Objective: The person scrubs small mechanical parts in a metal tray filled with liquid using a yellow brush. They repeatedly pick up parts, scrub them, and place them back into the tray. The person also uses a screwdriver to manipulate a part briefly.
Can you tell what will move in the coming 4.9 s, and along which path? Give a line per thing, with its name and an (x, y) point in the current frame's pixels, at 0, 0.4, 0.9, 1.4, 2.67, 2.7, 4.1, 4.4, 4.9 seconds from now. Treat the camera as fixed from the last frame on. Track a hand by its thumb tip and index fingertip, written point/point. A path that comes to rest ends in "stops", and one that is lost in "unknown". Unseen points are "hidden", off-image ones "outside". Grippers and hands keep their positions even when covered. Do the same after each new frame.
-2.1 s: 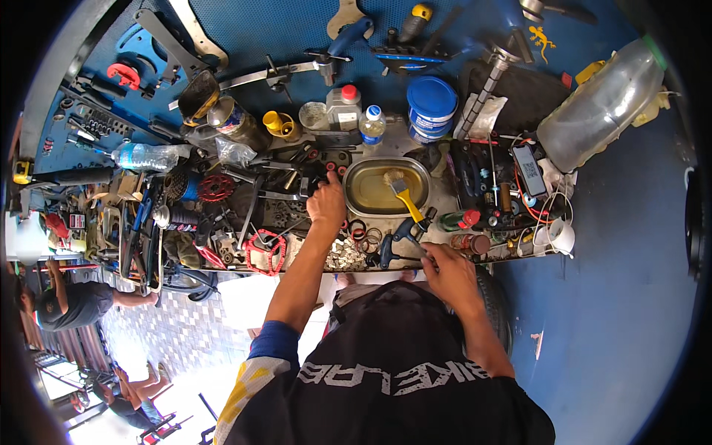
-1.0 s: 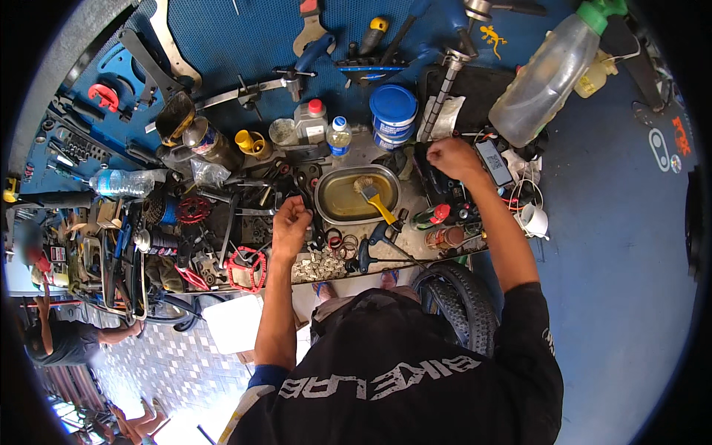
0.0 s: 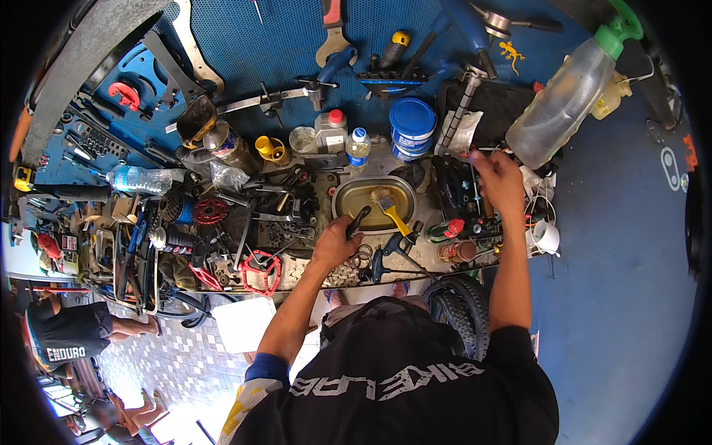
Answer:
black link arm with bearings: (354, 226) (349, 219) (345, 209) (346, 207) (340, 210) (340, 210) (353, 225) stops
thin blade tool with purple handle: (489, 150) (436, 198) (418, 211) (398, 193) (378, 208) (379, 208) (383, 212) (377, 218) (384, 208)
left hand: (362, 233)/(351, 221) (349, 205)/(354, 202) (345, 198)/(350, 195) (348, 197)/(350, 187) (344, 207)/(344, 193) (345, 209)/(345, 194) (354, 211)/(359, 202) stops
right hand: (473, 159)/(482, 169) (476, 222)/(468, 220) (404, 248)/(394, 224) (395, 213)/(389, 180) (381, 212)/(370, 195) (381, 212)/(370, 195) (378, 226)/(380, 205) (380, 230)/(377, 207) (383, 221)/(382, 199)

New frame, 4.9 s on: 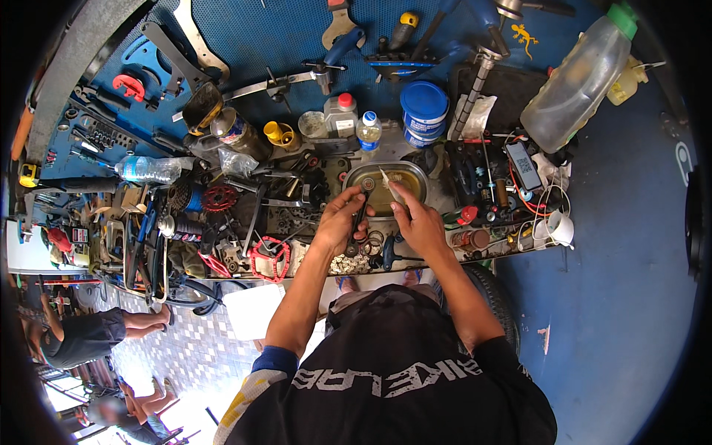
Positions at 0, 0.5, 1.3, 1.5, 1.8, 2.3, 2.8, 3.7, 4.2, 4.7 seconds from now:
black link arm with bearings: (359, 211) (354, 199) (351, 202) (350, 203) (348, 201) (352, 196) (349, 195) (349, 192) (354, 184) (354, 179)
thin blade tool with purple handle: (395, 194) (396, 200) (389, 200) (391, 200) (384, 200) (380, 193) (391, 186) (397, 196) (398, 195) (416, 205)
left hand: (361, 195)/(367, 189) (362, 201)/(355, 187) (360, 205)/(355, 188) (358, 206)/(354, 189) (355, 201)/(352, 185) (361, 198)/(355, 182) (355, 196)/(347, 185) (363, 183)/(361, 185) (370, 173)/(366, 182) (341, 161)/(349, 156)
right hand: (394, 206)/(393, 184) (398, 212)/(393, 193) (388, 208)/(383, 193) (390, 206)/(384, 192) (383, 208)/(379, 193) (384, 210)/(379, 187) (393, 201)/(391, 181) (396, 206)/(393, 189) (403, 205)/(399, 188) (395, 206)/(396, 201)

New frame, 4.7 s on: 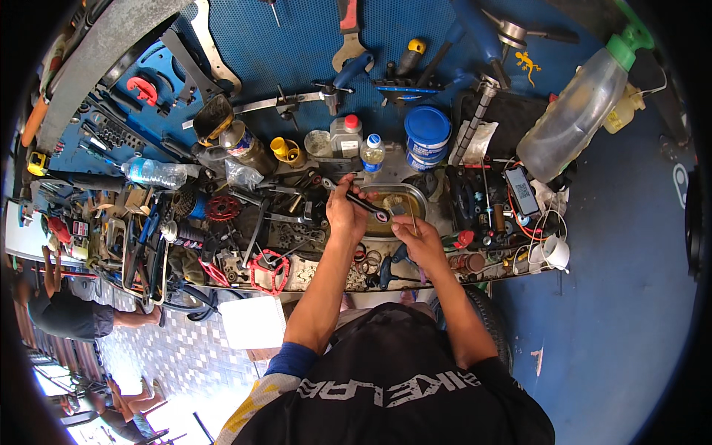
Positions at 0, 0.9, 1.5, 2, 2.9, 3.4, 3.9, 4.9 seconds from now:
black link arm with bearings: (356, 199) (361, 245) (347, 218) (343, 220) (341, 224) (346, 219) stops
thin blade tool with purple handle: (415, 227) (390, 202) (381, 216) (374, 219) (374, 218) (369, 219) (377, 220) (376, 208)
left hand: (345, 181)/(352, 176) (288, 228)/(353, 229) (353, 210)/(359, 215) (349, 213)/(351, 222) (347, 216)/(347, 215) (353, 210)/(356, 224) (354, 209)/(360, 218) (352, 209)/(352, 210)
right hand: (395, 227)/(395, 223) (395, 224)/(394, 219) (387, 226)/(380, 204) (378, 224)/(373, 211) (375, 221)/(372, 212) (373, 228)/(369, 213) (383, 228)/(378, 213) (379, 215)/(376, 207)

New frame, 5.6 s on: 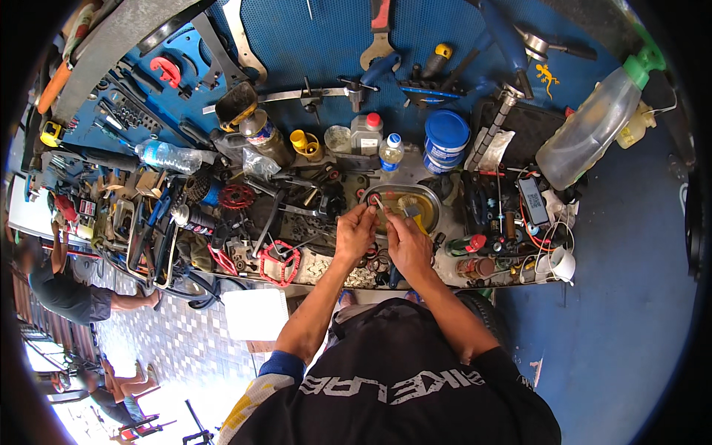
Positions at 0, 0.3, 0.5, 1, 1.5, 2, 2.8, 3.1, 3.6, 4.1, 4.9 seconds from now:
thin blade tool with purple handle: (387, 215) (394, 214) (402, 204) (400, 215) (400, 212) (397, 214) (402, 218) (400, 214) stops
left hand: (373, 207)/(377, 221) (379, 212)/(385, 220) (380, 212)/(383, 217) (380, 205)/(375, 220) (377, 212)/(377, 224) (381, 211)/(385, 218) (376, 215)/(369, 205) (375, 214)/(369, 205) (379, 217)/(376, 207) (381, 212)/(381, 211) (383, 211)/(386, 209)
right hand: (389, 227)/(385, 208) (394, 224)/(393, 206) (405, 215)/(407, 196) (406, 226)/(401, 209) (405, 221)/(402, 206) (403, 228)/(399, 209) (404, 224)/(400, 212) (403, 219)/(398, 207) (401, 224)/(398, 214) (399, 227)/(398, 210) (404, 223)/(402, 210)

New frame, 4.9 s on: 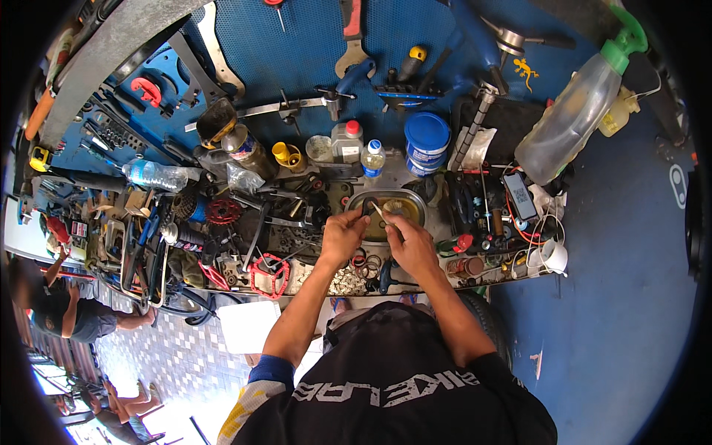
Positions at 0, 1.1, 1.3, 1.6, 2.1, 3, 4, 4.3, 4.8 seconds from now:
black link arm with bearings: (359, 219) (344, 227) (343, 226) (343, 230) (343, 229) (338, 203) hidden hidden (384, 203)
thin blade tool with purple handle: (384, 217) (370, 228) (370, 228) (371, 227) (368, 225) hidden hidden hidden hidden
left hand: (369, 218)/(371, 216) (351, 228)/(348, 216) (351, 226)/(346, 215) (350, 229)/(354, 226) (350, 226)/(355, 230) (352, 214)/(361, 198) (398, 204)/(396, 199) (370, 201)/(369, 190) (320, 199)/(319, 191)
right hand: (389, 229)/(386, 215) (375, 234)/(373, 223) (373, 233)/(371, 221) (376, 233)/(372, 220) (372, 231)/(367, 215) (404, 244)/(408, 223) (419, 246)/(418, 227) (423, 235)/(420, 219) (405, 236)/(412, 218)

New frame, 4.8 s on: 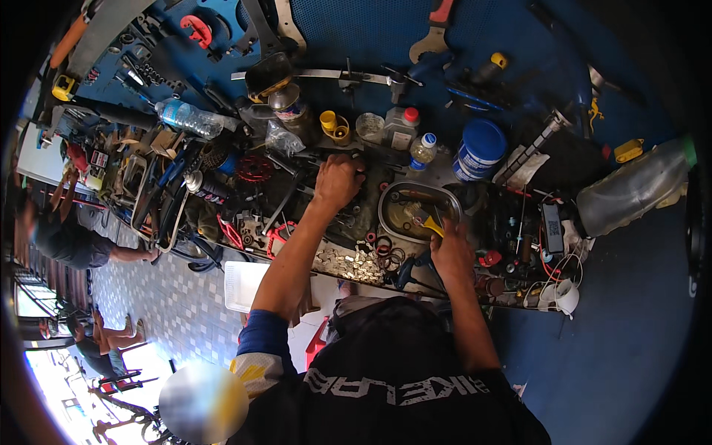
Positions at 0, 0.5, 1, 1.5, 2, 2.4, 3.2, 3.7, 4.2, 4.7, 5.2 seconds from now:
thin blade tool with purple handle: hidden (447, 227) (450, 232) (449, 225) (429, 215) (427, 215) (423, 215) (421, 220) (416, 218) (432, 212) (423, 207)
black link arm with bearings: hidden hidden (352, 198) (347, 191) (397, 202) (396, 205) (395, 207) (394, 213) (396, 214) (399, 208) (405, 197)
left hand: (359, 178)/(360, 170) (371, 220)/(365, 203) (368, 212)/(364, 208) (370, 209)/(359, 196) (401, 205)/(396, 201) (399, 206)/(396, 204) (398, 209)/(395, 202) (399, 215)/(396, 207) (403, 215)/(399, 210) (403, 213)/(398, 212) (408, 198)/(399, 197)
right hand: (435, 238)/(446, 221) (439, 242)/(456, 223) (437, 244)/(453, 225) (440, 241)/(452, 223) (437, 229)/(437, 216) (431, 222)/(431, 211) (428, 221)/(427, 211) (427, 223)/(426, 213) (418, 229)/(419, 220) (429, 222)/(433, 210) (425, 220)/(429, 206)

